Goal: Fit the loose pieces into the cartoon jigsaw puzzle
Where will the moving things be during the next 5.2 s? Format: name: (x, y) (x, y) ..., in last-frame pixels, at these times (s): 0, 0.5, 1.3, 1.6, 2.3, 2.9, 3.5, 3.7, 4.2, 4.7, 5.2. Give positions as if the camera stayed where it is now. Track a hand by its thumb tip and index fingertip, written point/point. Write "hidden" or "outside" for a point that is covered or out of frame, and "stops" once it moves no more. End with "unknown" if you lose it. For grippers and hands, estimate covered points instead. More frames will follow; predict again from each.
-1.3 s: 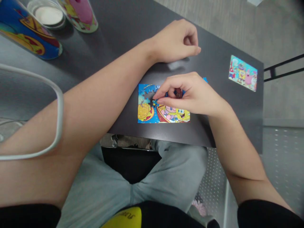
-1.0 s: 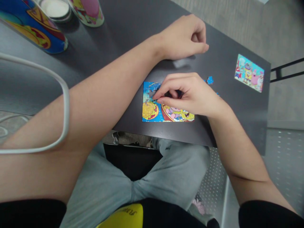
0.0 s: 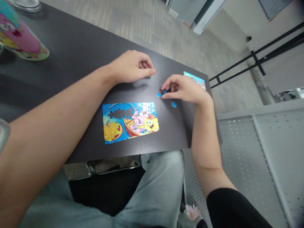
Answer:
blue jigsaw piece with pink tip: (159, 96) (156, 98) (131, 113) (132, 111) (128, 114) stops
right hand: (158, 102)/(164, 92) (157, 104)/(160, 99) (131, 120)/(129, 112) (131, 118)/(134, 110) (130, 116)/(127, 114) (132, 114)/(127, 111) (154, 89)/(157, 88) (132, 120)/(128, 114) (135, 117)/(131, 112) (156, 83)/(160, 83) (160, 102)/(166, 95)

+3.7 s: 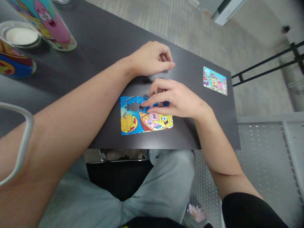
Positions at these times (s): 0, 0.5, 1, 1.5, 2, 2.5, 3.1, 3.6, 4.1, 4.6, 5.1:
blue jigsaw piece: (184, 89) (184, 89) (184, 89) (181, 89) (170, 89) (139, 104) (137, 106) (138, 108) (141, 108) (142, 106) (139, 109)
right hand: (147, 113)/(143, 107) (151, 111)/(146, 106) (175, 77)/(179, 77) (176, 97)/(182, 90) (168, 90)/(167, 84) (141, 107)/(135, 106) (137, 110)/(136, 106) (134, 110)/(136, 107) (138, 111)/(136, 111) (138, 117)/(133, 103) (136, 114)/(133, 110)

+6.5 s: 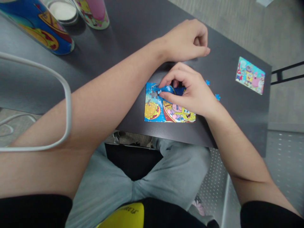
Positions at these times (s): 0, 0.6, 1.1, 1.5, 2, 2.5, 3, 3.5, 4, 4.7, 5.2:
blue jigsaw piece: (208, 83) (208, 83) (204, 82) (203, 84) (203, 81) (162, 95) (160, 93) (160, 92) (160, 94) (163, 90) (161, 93)
right hand: (158, 95)/(159, 91) (208, 77)/(216, 75) (196, 90)/(206, 84) (196, 92)/(206, 84) (196, 88)/(203, 82) (164, 98)/(162, 97) (163, 97)/(161, 96) (163, 94)/(160, 92) (162, 97)/(162, 94) (162, 95)/(163, 91) (163, 95)/(158, 94)

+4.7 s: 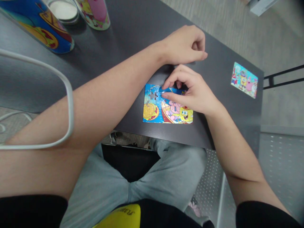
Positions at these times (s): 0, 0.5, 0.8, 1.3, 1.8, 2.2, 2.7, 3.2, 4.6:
blue jigsaw piece: hidden hidden hidden (212, 98) (201, 92) (162, 92) (160, 94) (154, 95) (153, 96)
right hand: (161, 96)/(162, 93) (161, 96)/(157, 95) (162, 98)/(158, 92) (213, 102)/(222, 94) (194, 98)/(202, 92) (161, 96)/(163, 92) (157, 95)/(157, 93) (155, 98)/(154, 95) (162, 80)/(161, 83)

